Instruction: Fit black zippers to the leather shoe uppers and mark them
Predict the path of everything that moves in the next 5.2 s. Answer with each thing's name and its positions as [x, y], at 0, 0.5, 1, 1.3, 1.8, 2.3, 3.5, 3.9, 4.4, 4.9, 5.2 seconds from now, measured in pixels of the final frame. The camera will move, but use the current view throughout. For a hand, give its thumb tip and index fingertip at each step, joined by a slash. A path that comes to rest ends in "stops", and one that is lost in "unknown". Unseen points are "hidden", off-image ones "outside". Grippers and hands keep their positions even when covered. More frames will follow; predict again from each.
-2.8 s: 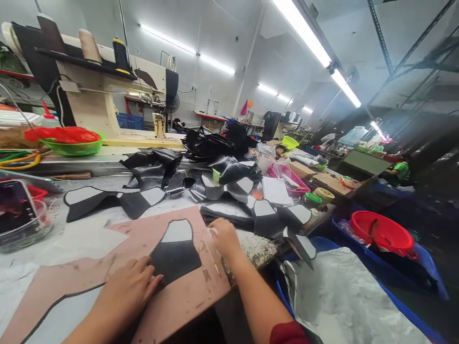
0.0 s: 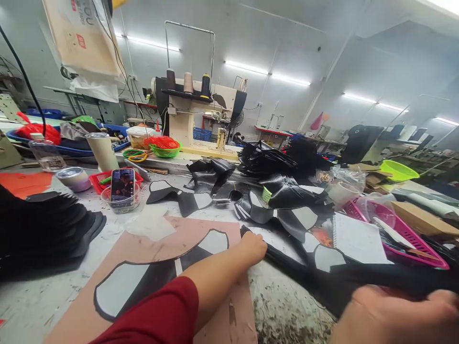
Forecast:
black zipper: [344, 277] [281, 264] [272, 278] [271, 281] [265, 278] [262, 277] [268, 297] [266, 303] [202, 304] [111, 309] [95, 303]
black zipper: hidden hidden hidden hidden hidden hidden hidden hidden hidden [125, 313] [134, 298]
left hand: [267, 256]/[265, 249] [275, 236]/[274, 242] [282, 265]/[269, 262] [278, 269]/[263, 265] [262, 269]/[262, 278] [256, 270]/[259, 277] [261, 299]/[262, 302] [268, 305]/[256, 300] [201, 299]/[195, 316] [99, 312]/[91, 337] [72, 306]/[68, 327]
right hand: [426, 268]/[423, 255] [290, 261]/[299, 248] [270, 268]/[269, 273] [271, 270]/[271, 272] [271, 271]/[263, 268] [270, 272]/[263, 277] [269, 293]/[272, 302] [268, 297]/[283, 307] [205, 310]/[219, 285] [138, 313]/[131, 312] [142, 299]/[133, 320]

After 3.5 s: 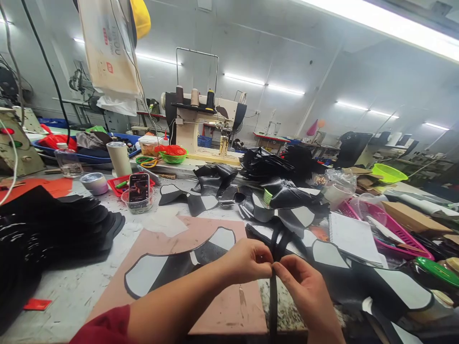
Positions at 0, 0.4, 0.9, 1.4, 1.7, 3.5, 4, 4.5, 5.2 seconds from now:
black leather shoe upper with grey lining patches: [189, 262] [189, 262] [189, 262] [189, 262] [189, 262] [190, 267] [282, 273] [230, 226] [224, 230]
black zipper: [274, 268] [272, 270] [226, 268] [155, 275] [140, 273] hidden [186, 286] [196, 307] [202, 307]
black zipper: hidden hidden hidden [160, 279] [162, 270] [267, 264] stops
left hand: [269, 270]/[269, 271] [275, 265]/[265, 269] [225, 264]/[221, 275] [146, 277]/[144, 294] [125, 275]/[124, 288] unknown
right hand: [274, 263]/[277, 273] [274, 266]/[285, 274] [229, 269]/[237, 255] [177, 276]/[174, 274] [179, 268]/[175, 281] [204, 271]/[193, 261] [296, 250]/[286, 241] [221, 229]/[217, 228] [225, 253]/[221, 245]

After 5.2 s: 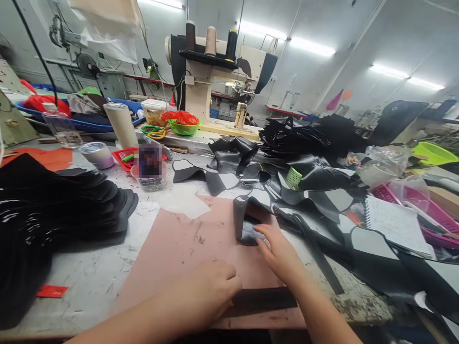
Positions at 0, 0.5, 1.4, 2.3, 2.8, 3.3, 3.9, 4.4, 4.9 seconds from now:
black leather shoe upper with grey lining patches: [251, 210] [228, 208] [247, 206] [241, 243] [243, 242] [245, 241] [244, 238] stops
black zipper: [242, 299] [243, 294] [232, 301] [214, 296] [231, 300] [229, 296] [228, 296] [231, 297] [243, 298]
left hand: [228, 303]/[230, 301] [221, 302]/[228, 307] [252, 223]/[248, 213] [192, 315]/[209, 302] [222, 343]/[232, 312] [215, 313]/[223, 308] [218, 324]/[222, 312] [221, 336]/[216, 318] [228, 335]/[231, 298]
right hand: [260, 237]/[252, 227] [224, 221]/[227, 207] [254, 250]/[249, 243] [241, 274]/[248, 304] unknown

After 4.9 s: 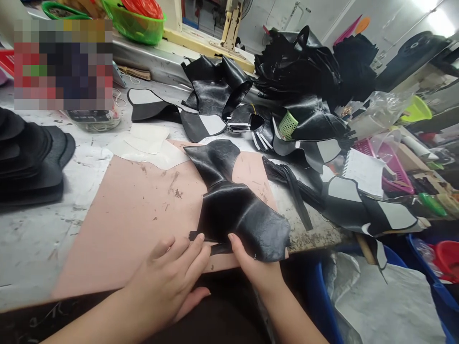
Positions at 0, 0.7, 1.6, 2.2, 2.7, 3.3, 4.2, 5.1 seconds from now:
black leather shoe upper with grey lining patches: [224, 189] [226, 190] [227, 187] [228, 186] [228, 185] [231, 196] [236, 198] [241, 201]
black zipper: [221, 248] [228, 245] [236, 246] [238, 244] [243, 242] [217, 263] [227, 268] [229, 276]
left hand: [205, 282]/[207, 251] [220, 271]/[220, 240] [228, 271]/[228, 244] [228, 274]/[230, 241] [230, 273]/[240, 236] [227, 254]/[222, 249] [249, 262]/[240, 268] [247, 268]/[237, 279]
right hand: [235, 232]/[236, 222] [234, 237]/[230, 237] [253, 232]/[251, 217] [251, 228]/[249, 207] [252, 228]/[251, 201] [241, 256]/[245, 227] [256, 261]/[248, 244] [263, 270]/[259, 275]

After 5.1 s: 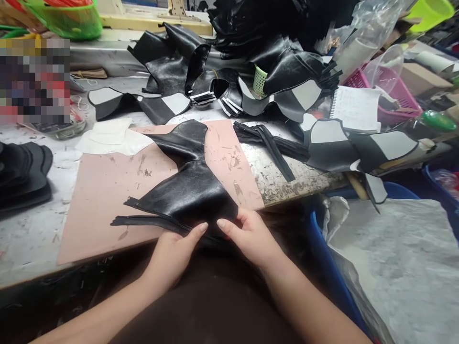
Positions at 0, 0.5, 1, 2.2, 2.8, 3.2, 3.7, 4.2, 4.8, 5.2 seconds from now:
black zipper: [188, 231] [189, 231] [189, 232] [177, 226] [192, 222] [201, 219] [218, 218] [212, 221] stops
white marking pen: hidden hidden hidden hidden hidden [297, 139] [262, 217] [248, 223] stops
left hand: [207, 223]/[204, 235] [217, 228]/[207, 224] [216, 227]/[213, 224] unknown
right hand: [217, 221]/[218, 227] [216, 221]/[215, 226] [225, 232]/[222, 228] [215, 223]/[216, 224] [240, 163]/[245, 155] [276, 147]/[280, 159] [242, 208]/[236, 214] [230, 216]/[228, 227] [229, 216]/[230, 230] [230, 216]/[231, 229]

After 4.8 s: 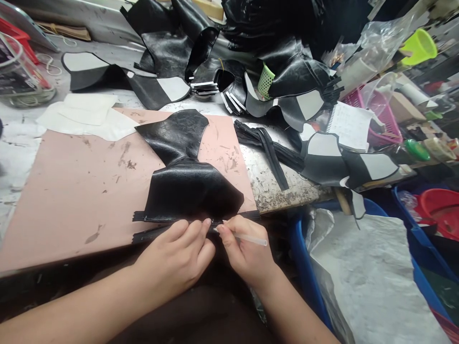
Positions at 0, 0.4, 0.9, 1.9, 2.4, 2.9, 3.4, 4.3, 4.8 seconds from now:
black leather shoe upper with grey lining patches: [183, 167] [183, 167] [183, 167] [183, 165] [183, 166] [183, 165] [164, 210] stops
black zipper: [201, 227] [201, 227] [201, 227] [202, 227] [202, 227] [202, 228] [196, 229] [51, 181] outside
white marking pen: [242, 237] [242, 236] [242, 237] [244, 236] [243, 237] [245, 237] [278, 175] hidden hidden
left hand: [204, 244]/[203, 242] [203, 245]/[202, 244] [204, 244]/[202, 243] [204, 245]/[201, 245] [204, 246]/[202, 245] [203, 245]/[201, 246] [169, 219]/[173, 211] [94, 290]/[112, 247] unknown
right hand: [223, 226]/[222, 241] [224, 226]/[224, 240] [223, 226]/[223, 239] [226, 224]/[223, 236] [226, 226]/[223, 238] [227, 225]/[224, 236] [270, 182]/[272, 183] unknown

